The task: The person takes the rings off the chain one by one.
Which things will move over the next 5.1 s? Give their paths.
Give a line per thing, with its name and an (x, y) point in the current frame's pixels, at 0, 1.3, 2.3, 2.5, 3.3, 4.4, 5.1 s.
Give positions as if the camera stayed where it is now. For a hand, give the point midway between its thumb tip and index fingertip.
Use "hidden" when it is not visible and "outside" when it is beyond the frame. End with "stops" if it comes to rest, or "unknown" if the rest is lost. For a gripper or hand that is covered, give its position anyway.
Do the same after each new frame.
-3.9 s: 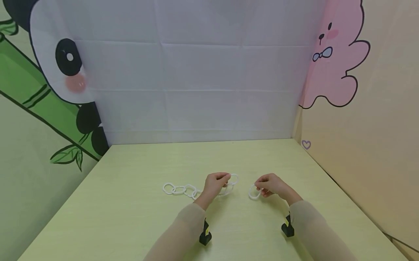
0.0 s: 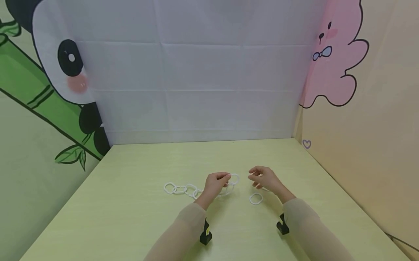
right hand: (242, 175) (230, 174) (229, 173) (230, 172) (235, 172) (235, 174) (233, 178)

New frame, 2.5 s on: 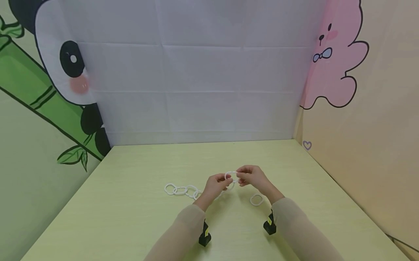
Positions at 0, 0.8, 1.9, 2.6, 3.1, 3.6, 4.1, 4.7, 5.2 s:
white plastic ring: (232, 177) (237, 175) (238, 180) (239, 184) (235, 186) (233, 186) (236, 187) (240, 187) (244, 188)
right hand: (230, 173) (235, 173) (236, 175) (234, 178) (230, 181) (229, 181) (232, 180) (237, 181) (239, 182)

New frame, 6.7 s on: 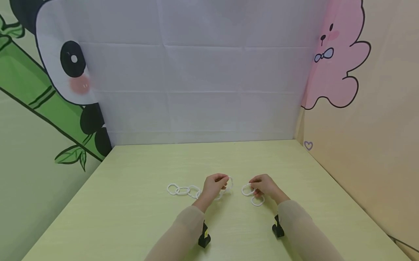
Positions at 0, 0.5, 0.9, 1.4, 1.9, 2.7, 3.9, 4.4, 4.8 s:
right hand: (244, 184) (244, 186) (244, 188) (245, 189) (245, 189) (239, 175) (223, 177) stops

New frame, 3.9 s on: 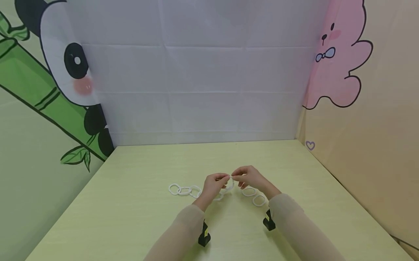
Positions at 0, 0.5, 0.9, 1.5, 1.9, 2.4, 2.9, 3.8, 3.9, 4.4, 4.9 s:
white plastic ring: (229, 183) (230, 182) (231, 182) (230, 180) (230, 178) (230, 175) (230, 174) (230, 172) (230, 171) (233, 170) (234, 169)
right hand: (226, 177) (226, 178) (225, 179) (226, 176) (226, 174) (227, 171) (228, 170) (227, 168) (228, 168) (231, 168) (232, 169)

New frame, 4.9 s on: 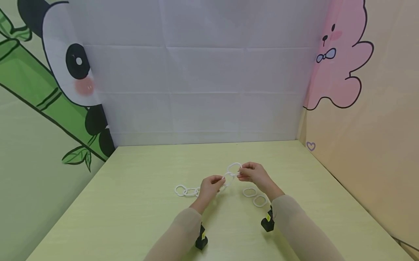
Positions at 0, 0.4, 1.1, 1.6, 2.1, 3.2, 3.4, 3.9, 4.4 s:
white plastic ring: (235, 170) (231, 170) (227, 171) (225, 170) (224, 170) (227, 169) (227, 169) (227, 168) (234, 162)
right hand: (233, 169) (230, 170) (226, 171) (224, 172) (222, 175) (226, 174) (226, 174) (227, 170) (233, 165)

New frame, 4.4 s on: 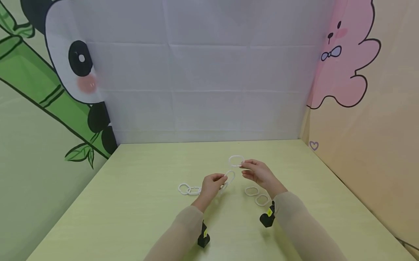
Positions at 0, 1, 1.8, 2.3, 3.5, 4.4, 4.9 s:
white plastic ring: (236, 161) (246, 159) (252, 163) (254, 169) (256, 178) (257, 179) (256, 181)
right hand: (235, 164) (245, 162) (250, 165) (253, 169) (254, 176) (257, 184) (256, 186)

